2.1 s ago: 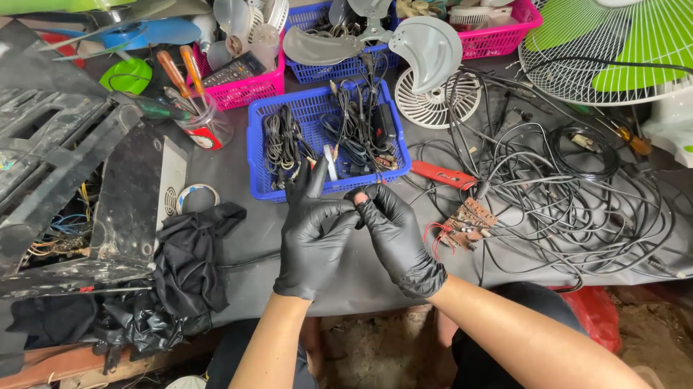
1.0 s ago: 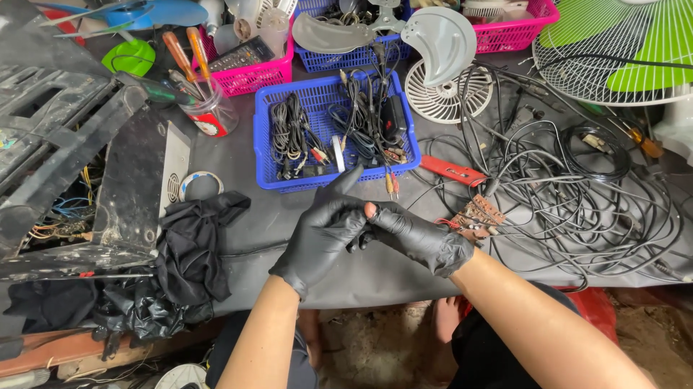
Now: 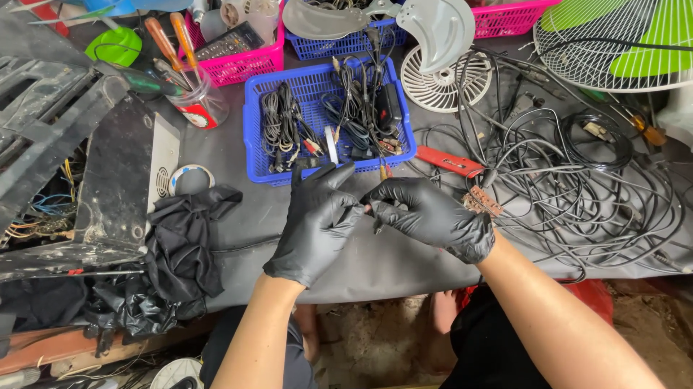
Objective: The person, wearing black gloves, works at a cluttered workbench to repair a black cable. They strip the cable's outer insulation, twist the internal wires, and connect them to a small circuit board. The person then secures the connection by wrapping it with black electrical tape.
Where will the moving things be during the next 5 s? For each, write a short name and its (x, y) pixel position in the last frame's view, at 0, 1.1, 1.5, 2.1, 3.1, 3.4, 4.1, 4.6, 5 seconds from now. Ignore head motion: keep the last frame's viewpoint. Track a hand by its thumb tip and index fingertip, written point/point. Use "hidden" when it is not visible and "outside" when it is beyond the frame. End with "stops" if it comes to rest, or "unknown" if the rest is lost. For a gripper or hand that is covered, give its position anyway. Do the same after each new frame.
left hand: (357, 207)/(351, 214) (249, 182)/(307, 131) (237, 210)/(287, 131) (277, 153)/(278, 121) (314, 138)/(279, 115) (372, 171)/(356, 140) (356, 163)/(355, 134) (347, 156)/(308, 122) (369, 160)/(328, 120)
right hand: (367, 210)/(373, 219) (365, 190)/(369, 198) (323, 281)/(337, 272) (325, 285)/(313, 280) (336, 269)/(326, 262) (307, 319)/(324, 327) (345, 204)/(346, 223) (347, 209)/(347, 221) (366, 195)/(358, 206)

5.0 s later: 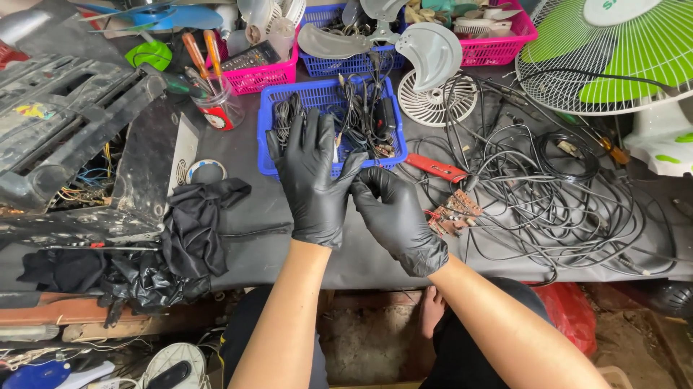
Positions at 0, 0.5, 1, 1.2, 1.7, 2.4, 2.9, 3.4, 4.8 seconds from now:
left hand: (365, 154)/(332, 118) (357, 153)/(328, 114) (369, 151)/(377, 120) (372, 152)/(393, 126) (378, 162)/(340, 112) (250, 135)/(303, 96) (265, 132)/(334, 104) (372, 171)/(373, 147) (385, 181)/(384, 147)
right hand: (361, 184)/(354, 193) (338, 198)/(334, 206) (358, 180)/(360, 178) (375, 166)/(372, 163) (384, 161)/(381, 167) (332, 271)/(321, 260) (352, 240)/(344, 240) (378, 180)/(381, 173) (386, 171)/(388, 173)

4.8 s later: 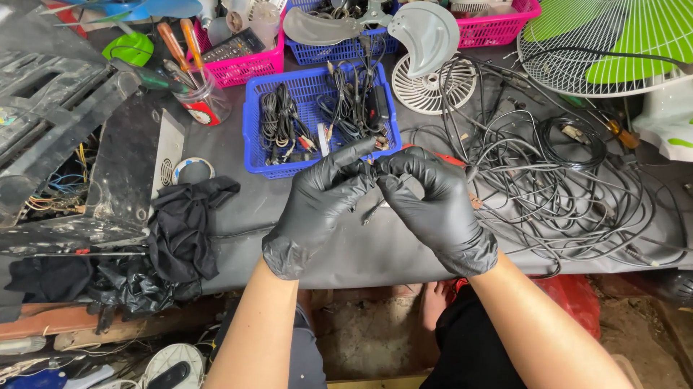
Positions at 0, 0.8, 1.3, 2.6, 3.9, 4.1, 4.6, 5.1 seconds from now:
left hand: (374, 180)/(373, 143) (319, 158)/(341, 104) (248, 149)/(338, 111) (342, 179)/(324, 132) (335, 171)/(318, 130) (350, 173)/(330, 130) (347, 187)/(356, 166) (318, 178)/(343, 154)
right hand: (374, 170)/(376, 173) (380, 166)/(389, 181) (375, 155)/(375, 157) (355, 172)/(349, 168) (351, 172)/(349, 164) (361, 169)/(357, 168) (382, 149)/(383, 156) (363, 161)/(363, 167)

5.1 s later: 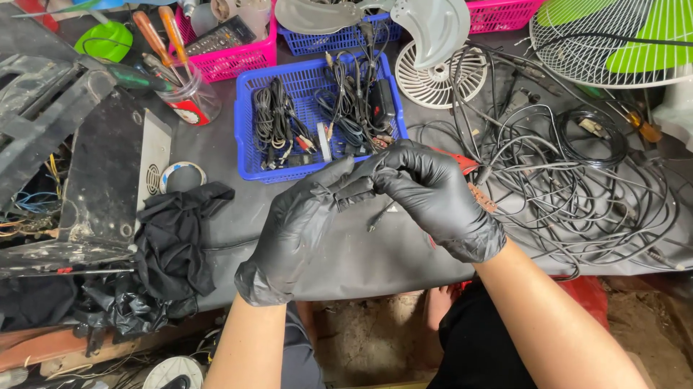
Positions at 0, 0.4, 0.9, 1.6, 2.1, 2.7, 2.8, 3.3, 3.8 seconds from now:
left hand: (323, 197)/(350, 165) (330, 195)/(359, 162) (313, 182)/(353, 157) (343, 197)/(332, 149) (354, 194)/(341, 153) (360, 196)/(353, 159) (350, 188)/(342, 153) (351, 191)/(339, 148) (347, 187)/(333, 150)
right hand: (372, 172)/(372, 180) (377, 170)/(376, 175) (392, 137)/(391, 151) (375, 167)/(376, 168) (374, 174)/(379, 181) (360, 189)/(371, 195) (381, 179)/(380, 189) (362, 188)/(368, 198) (352, 186)/(355, 188)

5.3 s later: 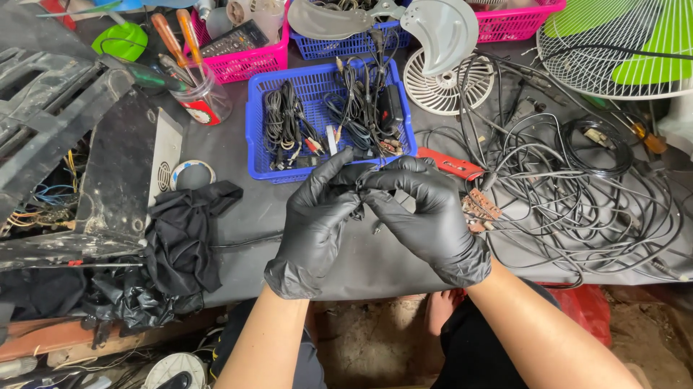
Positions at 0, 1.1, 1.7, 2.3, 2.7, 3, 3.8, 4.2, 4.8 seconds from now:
left hand: (361, 198)/(347, 157) (350, 195)/(337, 153) (350, 184)/(335, 148) (349, 192)/(340, 151) (332, 192)/(315, 128) (351, 197)/(321, 133) (342, 196)/(305, 128) (358, 198)/(317, 132) (387, 206)/(357, 142)
right hand: (365, 188)/(367, 182) (358, 190)/(362, 189) (385, 171)/(388, 167) (381, 169)/(378, 181) (376, 180)/(371, 182) (365, 185)/(364, 187) (358, 185)/(354, 198) (347, 203)/(346, 221) (346, 202)/(342, 206)

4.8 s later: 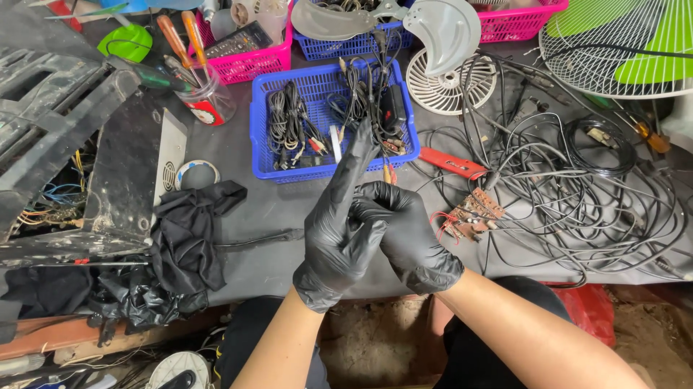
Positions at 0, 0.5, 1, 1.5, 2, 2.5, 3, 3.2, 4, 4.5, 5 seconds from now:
left hand: (393, 205)/(362, 142) (354, 224)/(337, 136) (276, 240)/(250, 135) (245, 185)/(313, 126) (266, 183)/(327, 126) (279, 178)/(330, 125) (276, 190)/(333, 123) (277, 192)/(334, 127) (359, 184)/(334, 144) (359, 197)/(342, 126) (403, 217)/(376, 144)
right hand: (351, 201)/(346, 206) (348, 212)/(338, 212) (341, 212)/(339, 224) (343, 201)/(345, 215) (359, 192)/(357, 197) (361, 193)/(348, 198) (369, 163)/(367, 183) (365, 169)/(363, 188) (367, 169)/(365, 170) (379, 163)/(375, 174) (375, 167)/(368, 172)

